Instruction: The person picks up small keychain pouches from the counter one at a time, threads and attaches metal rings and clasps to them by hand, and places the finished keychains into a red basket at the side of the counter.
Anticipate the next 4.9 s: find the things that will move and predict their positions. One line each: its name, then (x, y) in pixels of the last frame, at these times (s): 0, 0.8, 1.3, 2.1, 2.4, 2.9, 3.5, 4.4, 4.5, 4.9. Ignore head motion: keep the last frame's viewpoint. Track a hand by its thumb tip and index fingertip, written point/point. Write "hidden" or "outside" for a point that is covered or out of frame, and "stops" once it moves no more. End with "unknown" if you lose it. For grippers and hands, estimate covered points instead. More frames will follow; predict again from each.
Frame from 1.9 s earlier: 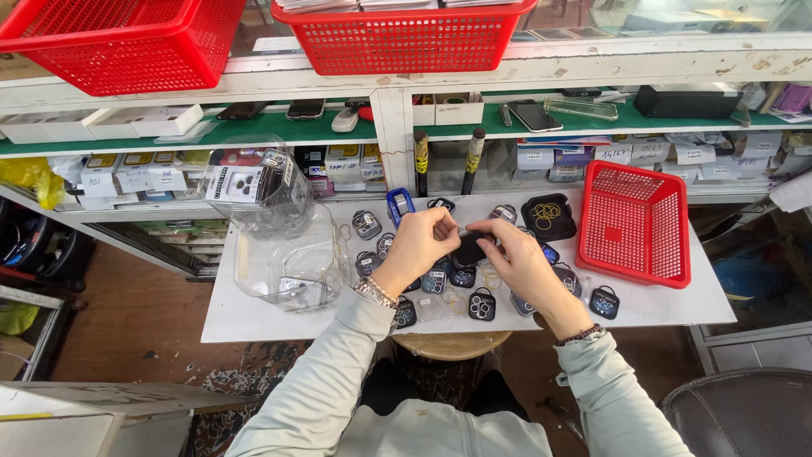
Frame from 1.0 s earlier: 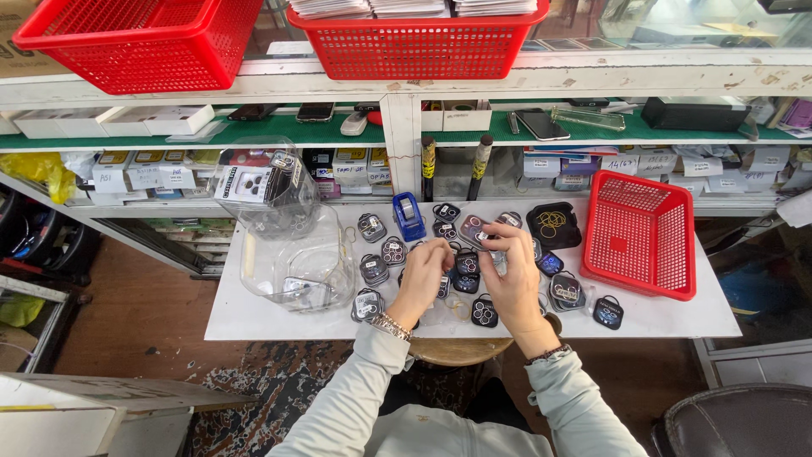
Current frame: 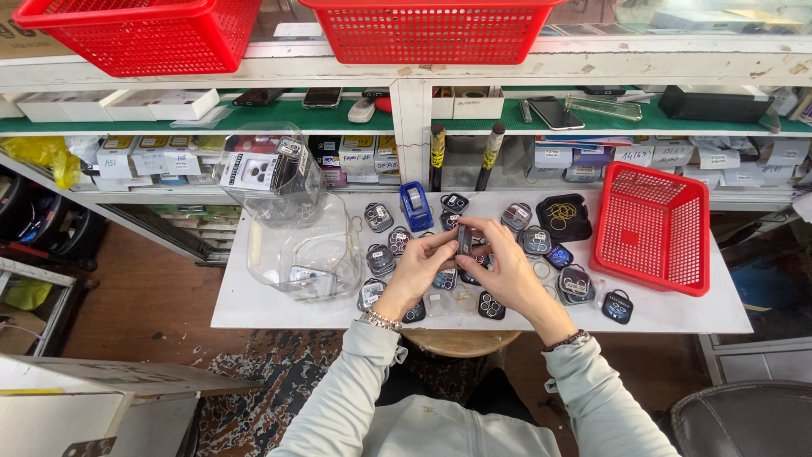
black lens-ring case: (464, 239) (462, 245) (466, 241) (465, 247) (467, 251) (461, 250) (467, 246) (471, 251) stops
left hand: (453, 245)/(461, 230) (462, 254)/(465, 239) (460, 250)/(464, 237) (455, 248)/(462, 246) (454, 248)/(463, 250) (455, 239)/(467, 247) (457, 239)/(467, 228) (460, 248)/(462, 240) stops
right hand: (460, 260)/(460, 217) (473, 247)/(469, 235) (480, 244)/(468, 233) (477, 246)/(466, 234) (479, 244)/(467, 233) (475, 244)/(466, 228) (483, 240)/(472, 231) stops

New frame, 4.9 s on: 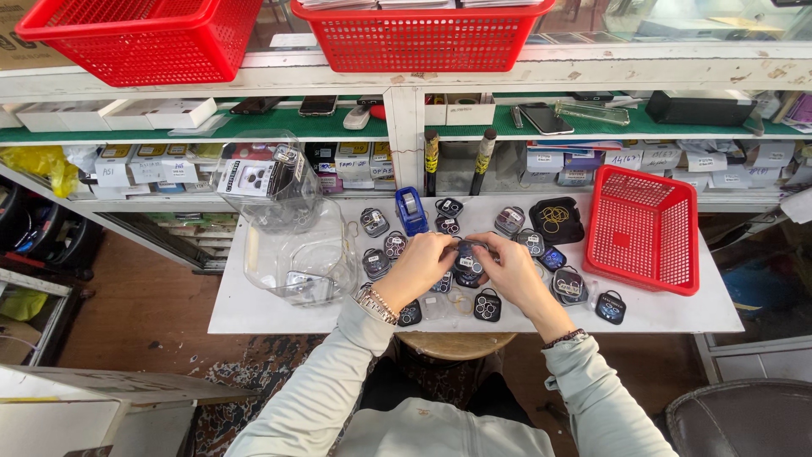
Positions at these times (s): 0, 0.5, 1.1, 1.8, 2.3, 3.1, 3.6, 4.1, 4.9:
black lens-ring case: (467, 258) (469, 251) (470, 237) (456, 248) (452, 253) (455, 266) (459, 264) (460, 260) (456, 257)
left hand: (454, 254)/(456, 248) (449, 236)/(447, 240) (444, 252)/(456, 250) (459, 251)/(466, 244) (458, 262)/(455, 246) (426, 250)/(444, 251) (443, 262)/(447, 250) (448, 260)/(450, 247) (441, 258)/(441, 245)
right hand: (475, 249)/(468, 238) (478, 243)/(465, 232) (475, 248)/(490, 221) (467, 260)/(459, 242) (465, 272)/(460, 245) (471, 269)/(462, 245) (456, 279)/(454, 257) (463, 275)/(465, 259) (492, 251)/(486, 241)

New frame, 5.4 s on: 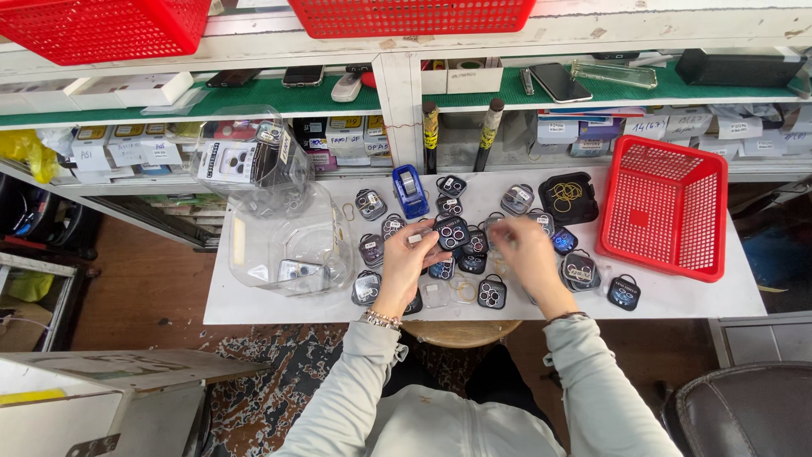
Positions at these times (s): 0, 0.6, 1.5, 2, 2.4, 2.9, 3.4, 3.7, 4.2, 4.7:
black lens-ring case: (452, 232) (448, 231) (461, 232) (429, 232) (443, 234) (485, 194) stops
clear plastic case lid with label: (417, 237) (416, 237) (420, 235) (395, 239) (413, 238) (447, 202) (448, 210) stops
left hand: (436, 235)/(437, 222) (433, 235)/(434, 223) (439, 234)/(440, 220) (411, 234)/(413, 222) (430, 234)/(430, 224) (455, 202)/(455, 193) (452, 208)/(442, 201) (447, 216)/(440, 213) (438, 225)/(431, 223) (489, 238)/(490, 231)
right hand: (491, 234)/(491, 227) (477, 249)/(486, 243) (490, 240)/(490, 224) (482, 248)/(486, 239) (480, 229)/(471, 225) (485, 189)/(486, 185) (496, 186)/(495, 177) (503, 233)/(510, 202) (512, 202)/(521, 178) (518, 248)/(534, 213)

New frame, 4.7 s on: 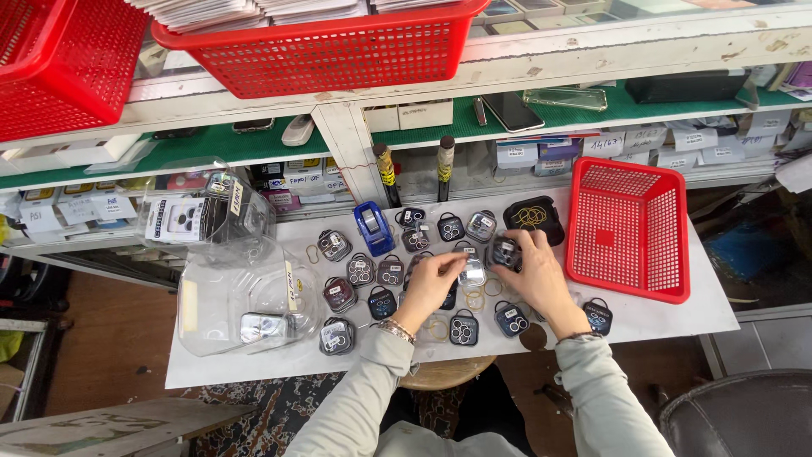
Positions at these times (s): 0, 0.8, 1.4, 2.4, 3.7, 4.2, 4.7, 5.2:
black lens-ring case with clear lid: (505, 251) (451, 283) (429, 284) (427, 279) (439, 282) (440, 286) (437, 287) (440, 267)
left hand: (466, 261)/(467, 253) (436, 265)/(439, 222) (435, 259)/(433, 233) (452, 278)/(428, 219) (455, 285)/(447, 240) (462, 279)/(447, 246) (426, 274)/(443, 241) (429, 262)/(442, 237)
right hand: (494, 270)/(507, 233) (447, 298)/(451, 234) (452, 291)/(445, 247) (463, 271)/(459, 227) (457, 268)/(449, 240) (461, 271)/(452, 249) (487, 242)/(476, 234) (465, 278)/(465, 258)

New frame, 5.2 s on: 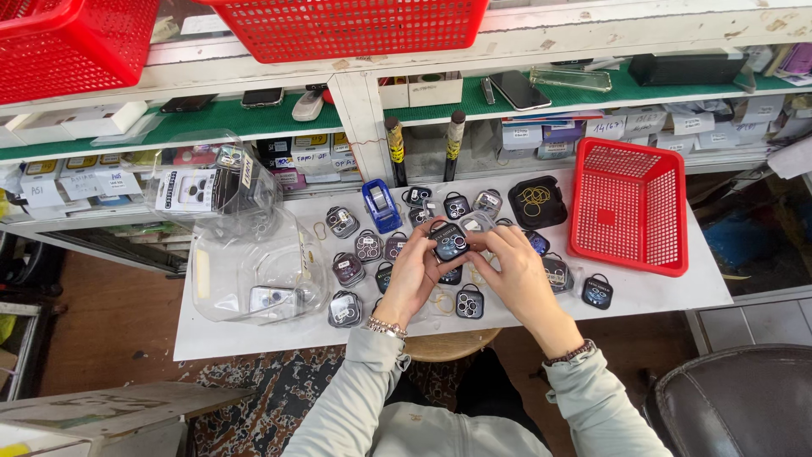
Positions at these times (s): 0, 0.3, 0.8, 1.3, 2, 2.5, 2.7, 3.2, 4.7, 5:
black lens-ring case with clear lid: (448, 241) (440, 233) (437, 232) (438, 238) (447, 274) (431, 267) (423, 263) (413, 256) (442, 248) (440, 248)
labelled clear-lidded lens-ring case: (488, 203) (488, 203) (488, 203) (488, 203) (488, 203) (488, 203) (488, 203) (495, 201) (588, 217) (590, 224)
left hand: (433, 243)/(446, 218) (424, 237)/(434, 212) (417, 237)/(427, 207) (425, 238)/(431, 212) (444, 278)/(445, 256) (421, 265)/(429, 248) (411, 265)/(417, 246) (403, 260)/(410, 239) (444, 228)/(443, 219) (445, 252)/(438, 218)
right hand: (469, 256)/(469, 236) (477, 241)/(477, 232) (464, 251)/(478, 234) (456, 245)/(446, 226) (465, 285)/(461, 271) (458, 250)/(447, 238) (469, 210)/(462, 201) (468, 218)/(464, 211) (594, 206)/(600, 196) (500, 233)/(503, 207)

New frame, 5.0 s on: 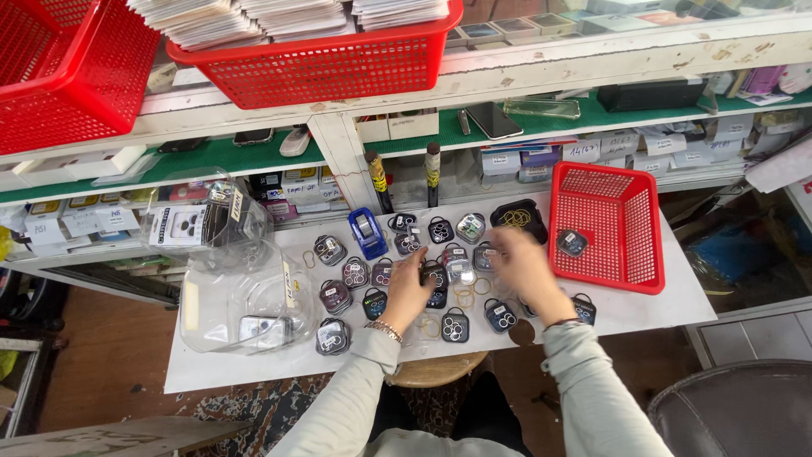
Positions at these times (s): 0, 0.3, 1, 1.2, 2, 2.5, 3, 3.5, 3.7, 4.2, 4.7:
black lens-ring case with clear lid: (430, 272) (437, 279) (445, 283) (443, 280) (435, 292) stops
grey clear-lidded lens-ring case: hidden hidden hidden (492, 254) (492, 254) (489, 257) (512, 241) (485, 258) stops
left hand: (437, 275)/(428, 242) (442, 297)/(432, 247) (444, 307)/(442, 269) (446, 301)/(442, 265) (438, 311)/(433, 273) (437, 317)/(433, 271) (452, 261)/(456, 259) (432, 263)/(434, 261) (470, 295)/(470, 286) (488, 331)/(484, 294) (503, 298)/(498, 293)
right hand: (488, 255)/(491, 229) (469, 294)/(465, 259) (473, 301)/(466, 263) (469, 302)/(462, 266) (473, 276)/(472, 264) (490, 279)/(496, 241) (503, 261)/(517, 233) (491, 281)/(492, 253) (530, 259)/(524, 250) (542, 278)/(540, 270) (530, 303)/(541, 274)

